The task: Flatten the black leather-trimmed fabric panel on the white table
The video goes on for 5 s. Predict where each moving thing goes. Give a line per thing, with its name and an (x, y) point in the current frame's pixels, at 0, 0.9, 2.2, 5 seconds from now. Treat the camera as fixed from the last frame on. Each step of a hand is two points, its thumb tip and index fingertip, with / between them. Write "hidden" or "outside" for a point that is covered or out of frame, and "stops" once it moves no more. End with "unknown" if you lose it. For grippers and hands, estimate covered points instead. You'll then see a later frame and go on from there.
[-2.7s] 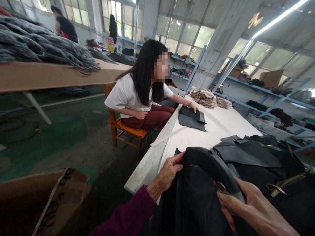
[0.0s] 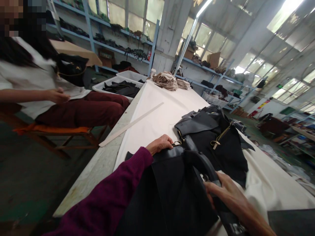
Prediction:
black leather-trimmed fabric panel: (166, 193) (167, 202) (165, 208) (143, 196)
black curved handheld tool: (212, 178) hidden outside hidden
left hand: (172, 149)/(175, 149) (128, 170)/(128, 159) outside outside

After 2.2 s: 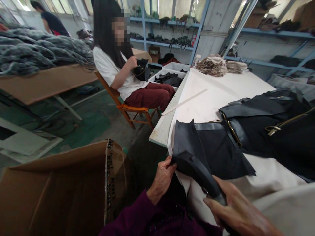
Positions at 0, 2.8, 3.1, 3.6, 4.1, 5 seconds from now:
black leather-trimmed fabric panel: (209, 149) (192, 143) (190, 142) (191, 140) (187, 140) (187, 140)
black curved handheld tool: (207, 182) hidden hidden (272, 179) (251, 166) (251, 152)
left hand: (180, 164)/(183, 160) (198, 175)/(206, 172) (196, 173)/(205, 168) (215, 183)/(209, 166) (212, 149)/(207, 137) (212, 149)/(207, 136)

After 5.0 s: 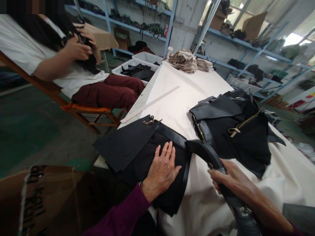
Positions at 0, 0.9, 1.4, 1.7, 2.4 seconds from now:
black leather-trimmed fabric panel: (149, 157) (149, 157) (149, 157) (149, 157) (161, 184)
black curved handheld tool: (219, 170) (224, 180) (253, 186) (239, 190) (221, 181)
left hand: (181, 165)/(176, 148) (181, 165)/(176, 148) (181, 166)/(176, 149) (166, 149)/(166, 138) (161, 143)/(172, 129)
right hand: (209, 169)/(215, 177) (214, 181)/(216, 181) (241, 190)/(254, 206) (232, 200)/(242, 217) (208, 190)/(213, 195)

